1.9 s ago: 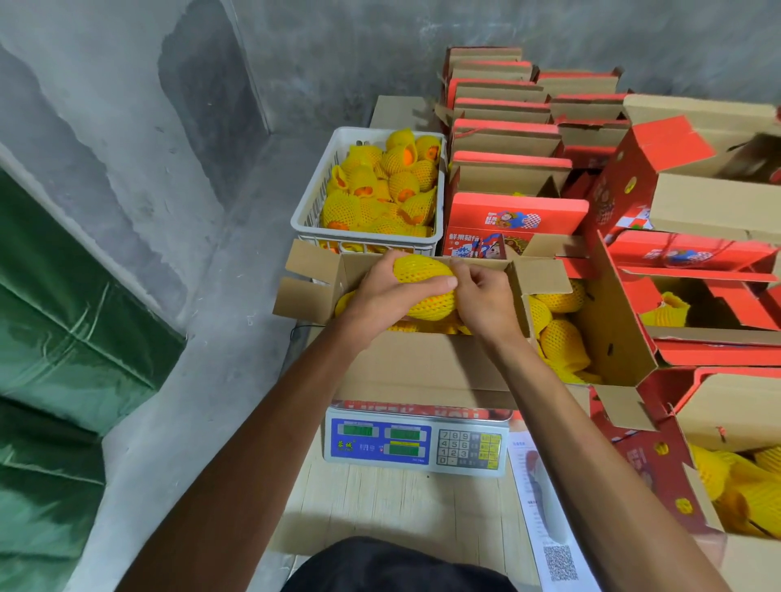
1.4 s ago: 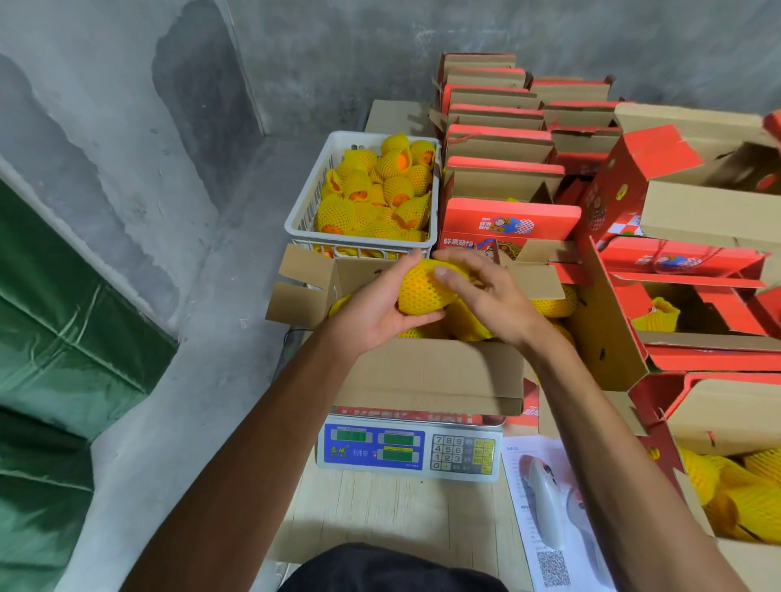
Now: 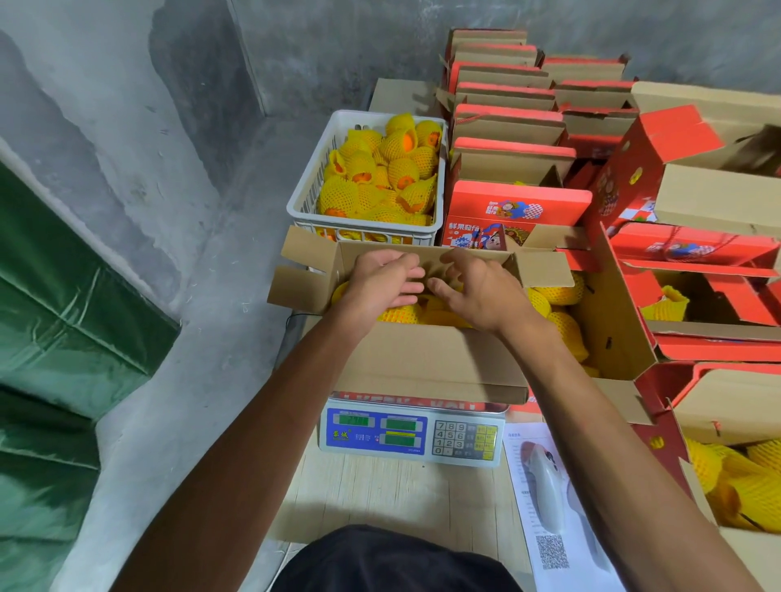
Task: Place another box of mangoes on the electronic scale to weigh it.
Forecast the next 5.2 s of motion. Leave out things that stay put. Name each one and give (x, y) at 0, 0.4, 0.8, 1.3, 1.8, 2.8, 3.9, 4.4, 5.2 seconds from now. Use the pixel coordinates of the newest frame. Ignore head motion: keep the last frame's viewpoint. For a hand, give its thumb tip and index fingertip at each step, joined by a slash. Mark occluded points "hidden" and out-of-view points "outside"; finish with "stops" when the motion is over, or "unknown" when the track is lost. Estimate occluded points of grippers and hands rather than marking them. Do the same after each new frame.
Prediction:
mango in yellow foam net: (338, 198) (338, 198) (338, 198) (344, 184) (343, 197) (390, 257) (383, 283) (400, 272) (402, 275)
mango in yellow foam net: hidden hidden hidden (385, 201) (380, 216) (456, 276) (441, 297) stops
left hand: (415, 258)/(417, 262) (406, 247)/(408, 250) (389, 197)/(388, 201) (356, 179)/(344, 190) (359, 204)/(323, 183) (381, 225)/(411, 257) (366, 258)/(409, 286) (370, 259)/(426, 324) (353, 261)/(379, 284)
right hand: (431, 279)/(444, 261) (414, 259)/(418, 251) (402, 213)/(404, 209) (377, 201)/(392, 201) (372, 226)/(389, 210) (429, 268)/(466, 252) (413, 263)/(411, 245) (396, 285)/(401, 258) (411, 259)/(446, 246)

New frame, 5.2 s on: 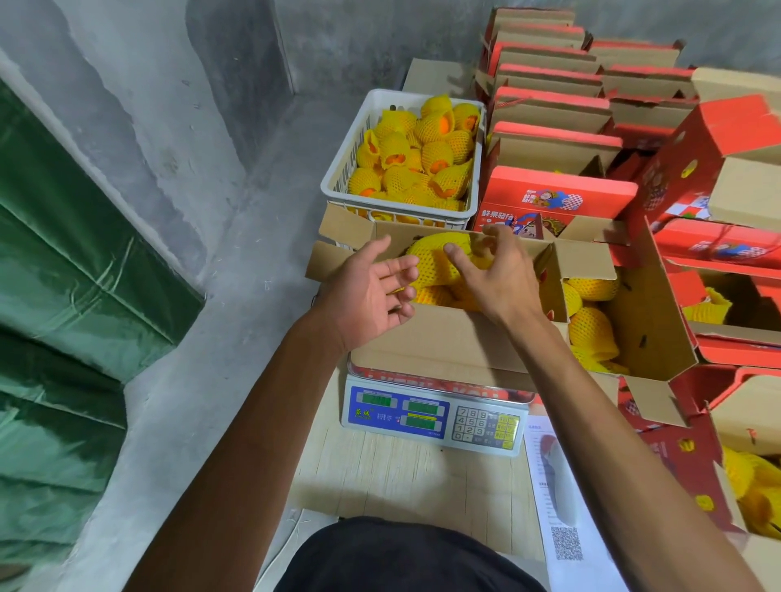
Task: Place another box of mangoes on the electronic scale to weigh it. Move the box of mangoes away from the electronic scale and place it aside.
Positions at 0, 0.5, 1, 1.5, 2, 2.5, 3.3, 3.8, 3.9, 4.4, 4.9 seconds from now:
open cardboard box of mangoes: (442, 308) (442, 308) (442, 308) (442, 308) (448, 308) (443, 308) (452, 315) (454, 317) (455, 317) (440, 319) (460, 421)
left hand: (394, 241)/(417, 266) (398, 245)/(420, 268) (376, 225)/(391, 243) (269, 235)/(319, 245) (358, 268)/(380, 280) (368, 247)/(375, 263) (364, 243)/(372, 269) (357, 254)/(378, 260) (356, 255)/(377, 263) (343, 248)/(362, 247) (349, 352)/(376, 348)
right hand: (450, 243)/(484, 232) (446, 239)/(481, 227) (477, 242)/(507, 223) (617, 264)/(582, 289) (593, 284)/(552, 299) (551, 285)/(553, 279) (544, 271)/(547, 296) (541, 272)/(535, 294) (542, 270)/(538, 295) (543, 270)/(542, 311) (634, 445)/(604, 447)

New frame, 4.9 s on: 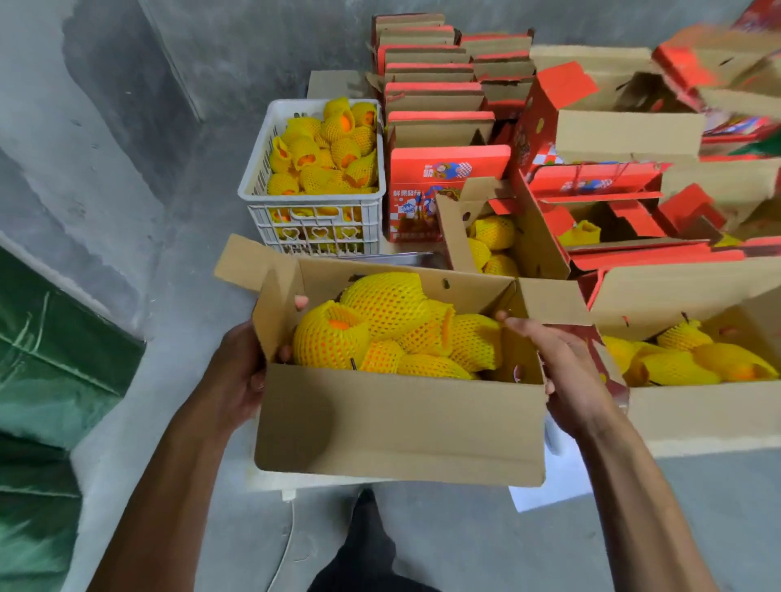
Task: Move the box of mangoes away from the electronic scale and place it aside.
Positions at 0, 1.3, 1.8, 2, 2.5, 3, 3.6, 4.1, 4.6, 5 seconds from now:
open cardboard box of mangoes: (400, 364) outside outside outside outside outside outside outside outside outside
left hand: (281, 312)/(306, 306) outside outside outside outside outside outside outside outside outside
right hand: (511, 324)/(505, 344) outside outside outside outside outside outside outside outside outside

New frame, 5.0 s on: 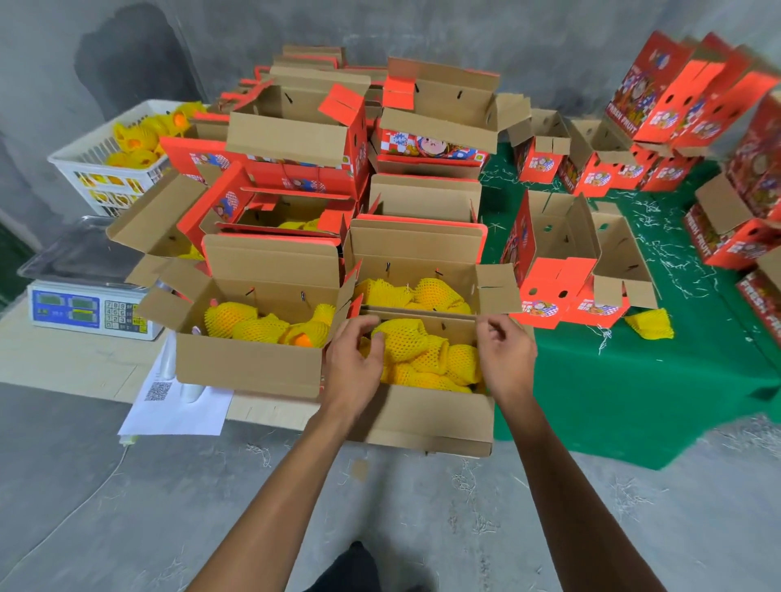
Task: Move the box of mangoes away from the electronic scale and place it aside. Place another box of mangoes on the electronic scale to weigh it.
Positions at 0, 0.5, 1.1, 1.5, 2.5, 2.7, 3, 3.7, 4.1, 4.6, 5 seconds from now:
open cardboard box of mangoes: (423, 381) (420, 363) (420, 363) (420, 363) (420, 363) (420, 363) (420, 363) (420, 363) hidden hidden hidden
red fruit box with string handle: (425, 203) (425, 203) (425, 203) (423, 223) (426, 170) (410, 147) (344, 141) outside (1, 170) (17, 173) (61, 193)
left hand: (380, 333)/(380, 319) (386, 231)/(388, 219) (402, 208)/(405, 212) (402, 238)/(403, 240) (412, 163)/(414, 164) (394, 149)/(394, 150) (310, 157)/(327, 147) outside outside outside outside
right hand: (483, 326)/(475, 326) (441, 229)/(439, 223) (412, 212)/(424, 210) (425, 209)/(435, 184) (425, 99)/(422, 96) (414, 66)/(409, 63) (327, 40)/(325, 44) outside outside outside (35, 125)/(37, 120)

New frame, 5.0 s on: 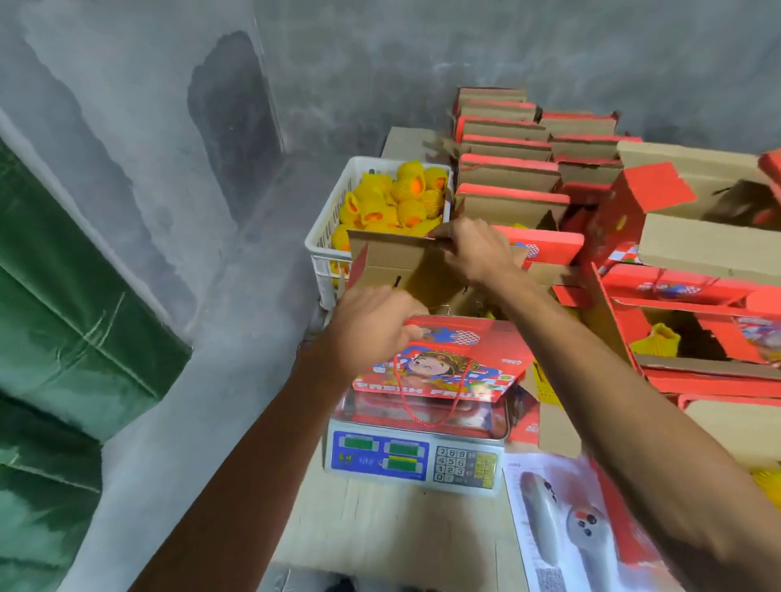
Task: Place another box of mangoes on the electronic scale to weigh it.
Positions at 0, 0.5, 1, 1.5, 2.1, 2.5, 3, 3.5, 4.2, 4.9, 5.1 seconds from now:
red fruit box with string handle: (430, 323) (434, 333) (431, 337) (446, 327) stops
left hand: (424, 327)/(422, 321) (425, 331)/(424, 331) (418, 342)/(431, 330) (365, 359)/(387, 359) (267, 410)/(319, 404) (249, 416)/(303, 400) (287, 393)/(297, 413) (344, 294)/(338, 264) (338, 208)/(357, 211) (340, 194)/(355, 206) (332, 199)/(349, 208)
right hand: (439, 246)/(424, 234) (435, 256)/(426, 247) (440, 254)/(429, 243) (472, 344)/(453, 349) (472, 425)/(431, 427) (476, 427)/(430, 425) (428, 423)/(410, 427) (423, 293)/(423, 281) (395, 213)/(396, 221) (358, 230)/(379, 229) (360, 237)/(384, 223)

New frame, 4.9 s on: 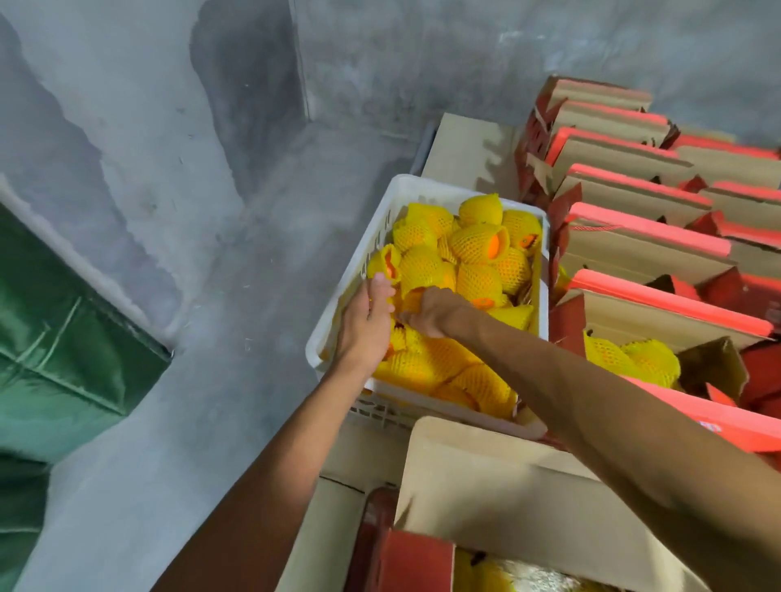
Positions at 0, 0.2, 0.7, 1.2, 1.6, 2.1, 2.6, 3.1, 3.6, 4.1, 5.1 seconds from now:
mango in yellow foam net: (423, 273) (423, 273) (425, 310) (399, 326) (389, 306) (390, 289) (413, 282) (395, 296) (399, 295) (418, 282) outside
mango in yellow foam net: hidden hidden hidden hidden hidden (453, 322) (412, 326) (408, 326) (410, 324) (420, 341) outside
mango in yellow foam net: (384, 265) (384, 265) (384, 265) (384, 265) (384, 265) (384, 265) (384, 265) (382, 263) (386, 263) (476, 247) outside
left hand: (376, 272)/(396, 283) (360, 273)/(386, 285) (389, 269)/(393, 264) (395, 271)/(400, 285) (385, 278)/(368, 268) (401, 286)/(369, 277) (388, 281)/(437, 297) (374, 292)/(412, 291) (378, 285)/(411, 301) (390, 274)/(445, 296) outside
right hand: (395, 313)/(426, 307) (395, 318)/(434, 294) (405, 266)/(405, 281) (402, 266)/(428, 295) (408, 335)/(410, 291) (422, 321)/(459, 286) (377, 334)/(432, 311) (369, 273)/(382, 237) (369, 281)/(385, 239) (444, 259)/(492, 232) outside

